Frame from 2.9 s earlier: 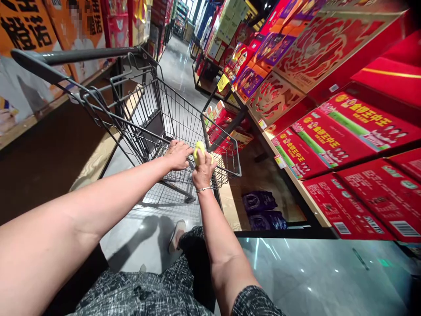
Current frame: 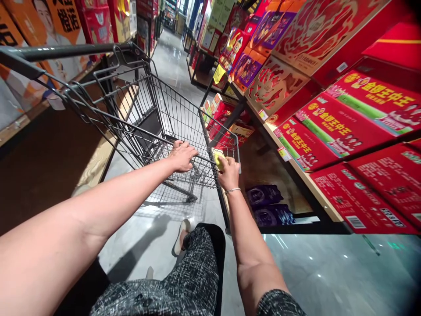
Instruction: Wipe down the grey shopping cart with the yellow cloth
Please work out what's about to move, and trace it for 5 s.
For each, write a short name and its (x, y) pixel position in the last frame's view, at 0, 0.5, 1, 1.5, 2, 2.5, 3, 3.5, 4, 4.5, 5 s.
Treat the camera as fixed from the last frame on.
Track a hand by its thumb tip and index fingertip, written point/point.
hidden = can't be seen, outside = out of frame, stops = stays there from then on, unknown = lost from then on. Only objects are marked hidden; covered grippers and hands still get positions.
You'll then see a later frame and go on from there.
grey wire shopping cart: (164, 132) (169, 128) (167, 129) (161, 130) (154, 135) (148, 138) (147, 138) stops
yellow cloth: (218, 159) (225, 168) (193, 166) (171, 194) (165, 178) (184, 172) (129, 203) (141, 181) (171, 174) (134, 189) (142, 191)
left hand: (191, 164)/(196, 158) (189, 160)/(195, 155) (182, 166)/(191, 161) (171, 156)/(173, 155) (154, 154)/(158, 160) (147, 156)/(146, 169) unknown
right hand: (223, 172)/(219, 158) (226, 172)/(225, 168) (192, 176)/(185, 168) (162, 204)/(161, 205) (166, 188)/(157, 185) (184, 187)/(183, 173) (132, 215)/(120, 212) (142, 196)/(128, 191) (179, 187)/(168, 174) (138, 204)/(126, 199) (143, 202)/(133, 198)

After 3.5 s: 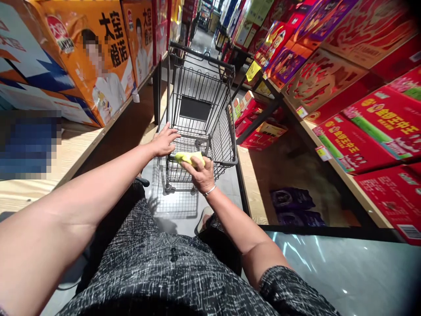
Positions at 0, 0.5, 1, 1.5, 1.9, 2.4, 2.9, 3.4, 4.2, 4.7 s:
yellow cloth: (189, 158) (211, 156) (181, 165) (185, 168) (180, 162) (186, 160) (188, 179) (197, 149) (190, 180) (205, 155)
left hand: (176, 146)/(182, 138) (183, 144)/(183, 151) (182, 143)/(184, 152) (178, 146)/(177, 149) (177, 147)/(176, 148) (173, 146)/(174, 144) (178, 159)/(188, 151) (174, 157)/(182, 151) (197, 148)/(199, 155) (197, 147)/(195, 158)
right hand: (189, 170)/(179, 164) (217, 167)/(209, 156) (182, 177)/(174, 172) (185, 177)/(179, 173) (180, 174)/(172, 169) (186, 171)/(178, 166) (187, 185)/(181, 183) (198, 160)/(189, 153) (193, 185)/(187, 185) (207, 161)/(199, 157)

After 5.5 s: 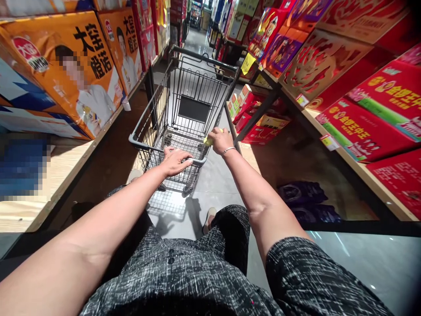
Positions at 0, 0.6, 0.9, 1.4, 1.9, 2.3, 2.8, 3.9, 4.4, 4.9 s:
grey wire shopping cart: (187, 126) (199, 129) (207, 130) (211, 129) (212, 133) (211, 131) (206, 132) stops
yellow cloth: (210, 139) (196, 153) (180, 173) (193, 145) (182, 174) (177, 147) (223, 131) (186, 137) (166, 168) (180, 142)
left hand: (192, 160)/(193, 160) (183, 153)/(186, 156) (180, 149)/(182, 154) (173, 149)/(180, 141) (171, 149)/(177, 141) (174, 151)/(176, 143) (171, 148)/(174, 139) (151, 134)/(160, 140) (156, 140)/(159, 141) (168, 134)/(170, 136)
right hand: (213, 140)/(209, 140) (200, 165)/(195, 152) (182, 182)/(175, 180) (191, 161)/(184, 154) (187, 179)/(179, 178) (186, 156)/(176, 150) (225, 142)/(221, 133) (187, 152)/(179, 140) (168, 173)/(163, 173) (181, 153)/(173, 150)

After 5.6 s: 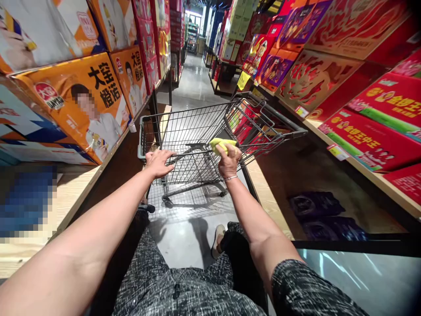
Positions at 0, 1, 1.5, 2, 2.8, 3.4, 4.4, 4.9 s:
yellow cloth: (222, 144) (233, 142) (228, 142) (224, 140) (208, 157) (203, 173) (232, 156) (225, 170)
left hand: (174, 165)/(176, 154) (187, 167)/(187, 148) (187, 165)/(189, 150) (185, 164)/(190, 150) (184, 166)/(191, 152) (186, 167)/(191, 152) (189, 164)/(191, 151) (189, 164)/(192, 152)
right hand: (222, 158)/(215, 147) (238, 147)/(233, 142) (234, 148)/(228, 142) (226, 154)/(222, 141) (210, 164)/(204, 162) (207, 179)/(200, 177) (238, 165)/(231, 159) (236, 169)/(231, 163)

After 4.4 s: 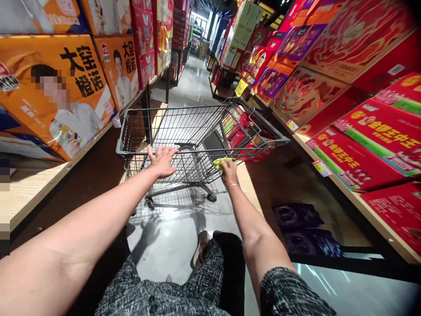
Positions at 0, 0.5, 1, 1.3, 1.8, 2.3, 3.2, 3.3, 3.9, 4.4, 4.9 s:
grey wire shopping cart: (196, 145) (196, 145) (195, 144) (194, 149) (195, 156) (193, 161) (194, 161) (194, 160) (193, 161) (190, 181) (182, 173)
yellow cloth: (221, 162) (213, 176) (239, 147) (237, 157) (219, 161) (229, 192) (184, 199) (185, 197) (273, 223) (254, 201) (226, 162)
left hand: (174, 167)/(178, 153) (175, 168)/(179, 154) (174, 168)/(179, 155) (168, 167)/(172, 150) (195, 177)/(203, 158) (183, 177)/(195, 157) (179, 178)/(196, 162) (179, 178)/(196, 162) (175, 171)/(187, 162) (204, 220)/(203, 177) (186, 213)/(185, 164)
right hand: (226, 172)/(220, 165) (224, 176)/(219, 169) (243, 153)/(238, 146) (244, 162)/(239, 154) (226, 175)/(220, 164) (230, 211)/(227, 207) (184, 205)/(183, 207) (184, 205)/(183, 207) (287, 252)/(265, 225) (275, 216)/(251, 204) (224, 165)/(221, 156)

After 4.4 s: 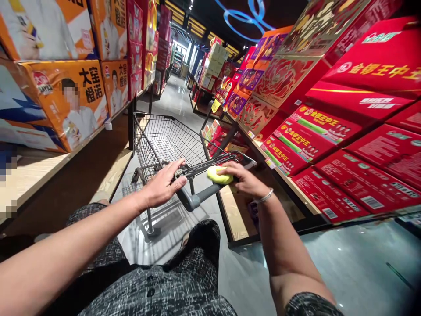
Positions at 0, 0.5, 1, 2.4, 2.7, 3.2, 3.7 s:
grey wire shopping cart: (178, 158) (172, 155) (170, 152) hidden (171, 151) (169, 150) (167, 149)
yellow cloth: (219, 175) (202, 155) (178, 160) (197, 160) (228, 166) (203, 165) (197, 157)
left hand: (187, 177)/(186, 159) (175, 181)/(174, 149) (157, 164)/(154, 138) unknown
right hand: (231, 182)/(217, 176) (201, 157)/(198, 151) (187, 164)/(177, 162) (203, 174)/(190, 166) (231, 177)/(223, 165) (204, 176)/(201, 165) (201, 161)/(195, 153)

